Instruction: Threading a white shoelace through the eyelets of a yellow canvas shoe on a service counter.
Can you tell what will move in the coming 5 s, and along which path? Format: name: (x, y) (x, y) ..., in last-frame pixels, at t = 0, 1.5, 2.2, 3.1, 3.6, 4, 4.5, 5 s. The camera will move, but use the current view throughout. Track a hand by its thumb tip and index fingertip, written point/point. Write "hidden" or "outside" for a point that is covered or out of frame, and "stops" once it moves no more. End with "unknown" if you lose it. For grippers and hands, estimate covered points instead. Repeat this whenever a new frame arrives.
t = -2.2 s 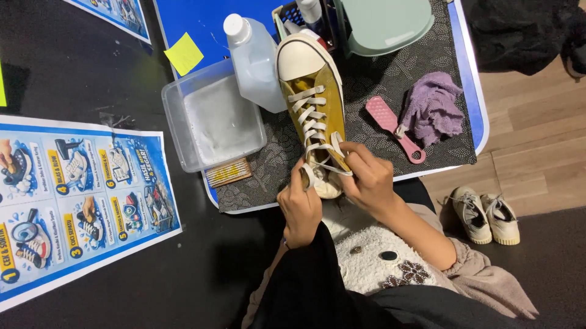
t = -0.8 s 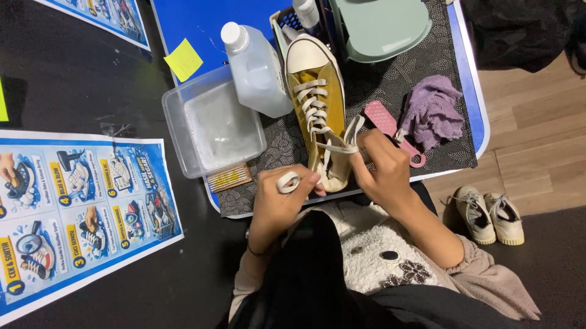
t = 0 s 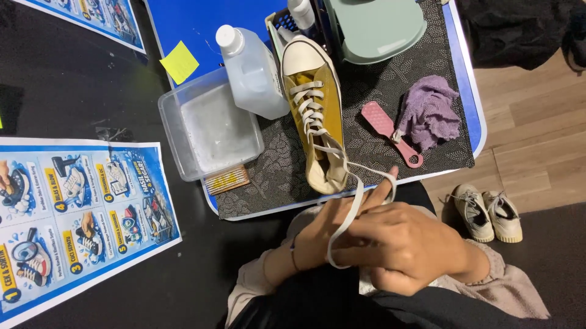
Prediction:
yellow canvas high-top shoe: (315, 113) (315, 113) (315, 113) (311, 107) (310, 106) (314, 107) (303, 125) (305, 128)
white shoelace: (320, 139) (317, 136) (317, 140) (317, 134) (311, 127) (314, 125) (304, 151) (303, 156)
left hand: (376, 207)/(399, 181) (368, 254)/(392, 238) (222, 174)/(234, 159) (257, 180)/(229, 145) (299, 174)/(282, 139) (317, 177)/(305, 142) (314, 203)/(304, 168) (314, 194)/(304, 192)
right hand: (362, 264)/(336, 260) (334, 201)/(335, 218) (386, 154)/(386, 152) (310, 178)/(321, 159) (325, 180)/(335, 152) (334, 162)/(325, 146) (324, 188)/(320, 167) (323, 192)/(319, 168)

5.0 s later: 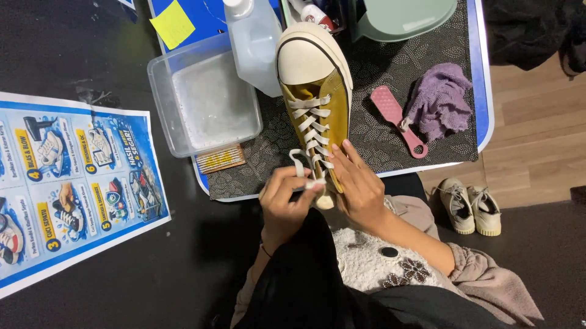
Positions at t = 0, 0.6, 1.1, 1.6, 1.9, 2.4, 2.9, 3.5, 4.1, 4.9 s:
yellow canvas high-top shoe: (317, 111) (309, 119) (324, 99) (329, 92) (329, 89) (329, 91) (330, 91) stops
white shoelace: (312, 142) (308, 148) (320, 130) (326, 112) (326, 108) stops
left hand: (321, 182)/(311, 181) (303, 176)/(295, 194) (283, 179)/(281, 161) (294, 149)/(241, 115) (316, 139)/(258, 101) (322, 137)/(273, 96) (324, 133)/(278, 92) (333, 144)/(287, 95) (326, 135)/(297, 94) (331, 133)/(324, 101)
right hand: (331, 181)/(327, 156) (329, 183)/(323, 158) (340, 163)/(333, 141) (343, 144)/(352, 114) (344, 143)/(350, 137) (343, 140)/(344, 130) (346, 137)/(345, 130) (343, 139)/(343, 132) (343, 140)/(349, 126) (347, 137)/(346, 130)

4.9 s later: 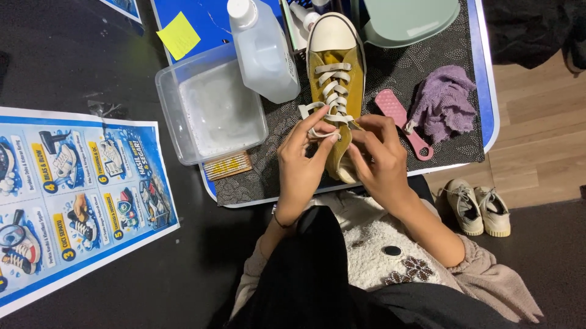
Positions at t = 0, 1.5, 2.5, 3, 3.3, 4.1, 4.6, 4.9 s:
white shoelace: (333, 111) (338, 130) (344, 120) (342, 111) stops
left hand: (334, 137)/(326, 105) (300, 208)/(303, 203) (347, 145)/(345, 132) (342, 151)/(341, 135) (343, 149)/(340, 130) (346, 148)/(341, 127) stops
right hand: (350, 140)/(349, 134) (418, 154)/(414, 156) (497, 115)/(477, 125) (381, 120)/(366, 121) (362, 132)/(365, 128) (362, 134)/(375, 137) (358, 136)/(363, 146) (357, 138)/(362, 149)

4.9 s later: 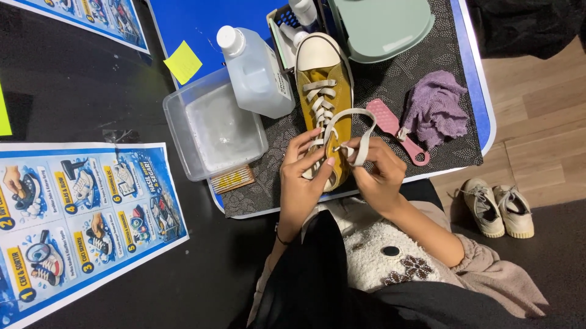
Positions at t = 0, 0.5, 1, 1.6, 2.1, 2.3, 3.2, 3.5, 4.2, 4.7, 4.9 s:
white shoelace: (329, 122) (329, 123) (327, 123) (327, 129) (324, 148) (325, 154) (325, 147) (328, 154) stops
left hand: (334, 158)/(331, 141) (335, 158)/(332, 141) (328, 157)/(328, 147) (308, 184)/(309, 181) outside (314, 285)/(325, 249) (313, 201)/(306, 207) (312, 228)/(306, 231) (430, 288)/(413, 271) (289, 163)/(328, 160) (310, 160)/(350, 177)
right hand: (345, 149)/(350, 160) (347, 147)/(355, 154) (341, 151)/(346, 146) (334, 164)/(357, 145) (339, 169)/(333, 156) (328, 190)/(319, 181) (315, 199)/(316, 197) (361, 204)/(356, 197) (340, 157)/(345, 164) (347, 194)/(348, 203) (355, 191)/(367, 196)

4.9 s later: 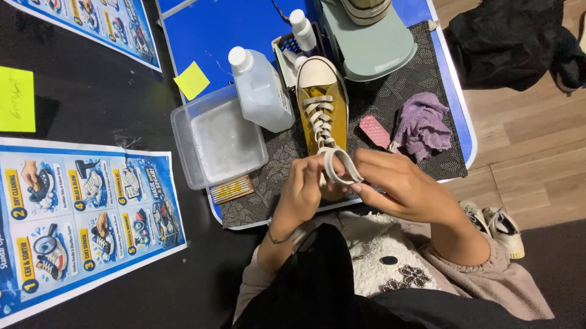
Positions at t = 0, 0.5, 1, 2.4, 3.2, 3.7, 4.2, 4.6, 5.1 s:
white shoelace: (328, 150) (327, 147) (327, 150) (323, 142) (328, 137) (327, 145) (323, 143) (326, 149) (326, 154)
left hand: (309, 156)/(344, 176) (341, 169)/(341, 180) (266, 143)/(272, 146) (305, 143)/(319, 158) (332, 150)/(339, 146) (334, 151)/(331, 142) (305, 148)/(304, 140) (317, 149)/(323, 145) (285, 158)/(285, 154)
right hand: (350, 185)/(360, 192) (347, 189)/(336, 188) (397, 157)/(381, 146) (334, 168)/(330, 166) (338, 146)/(337, 134) (334, 153)/(325, 146) (331, 154)/(324, 152) (330, 153)/(332, 158) (360, 151)/(368, 150)

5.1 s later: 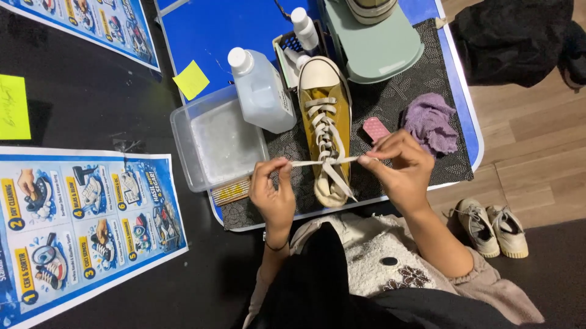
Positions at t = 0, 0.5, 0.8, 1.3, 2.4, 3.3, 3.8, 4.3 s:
yellow canvas high-top shoe: (326, 128) (326, 126) (326, 126) (325, 127) (419, 127) (525, 72) (382, 17) (362, 27)
white shoelace: (328, 159) (329, 155) (328, 151) (316, 154) (471, 97) outside outside outside
second yellow canvas high-top shoe: (372, 11) (372, 11) (372, 11) (372, 11) (372, 11) outside (243, 54) (302, 197)
left hand: (286, 163)/(286, 159) (323, 181)/(305, 145) (320, 166)/(314, 143) (308, 163)/(317, 152) (343, 88)/(346, 71) outside (156, 56)/(141, 32) (273, 248)/(261, 259)
right hand: (363, 156)/(371, 155) (351, 170)/(350, 161) (340, 170)/(350, 170) (355, 170)/(356, 170) (459, 166)/(475, 141) outside/(584, 85) (412, 17)/(417, 18) (363, 72)/outside

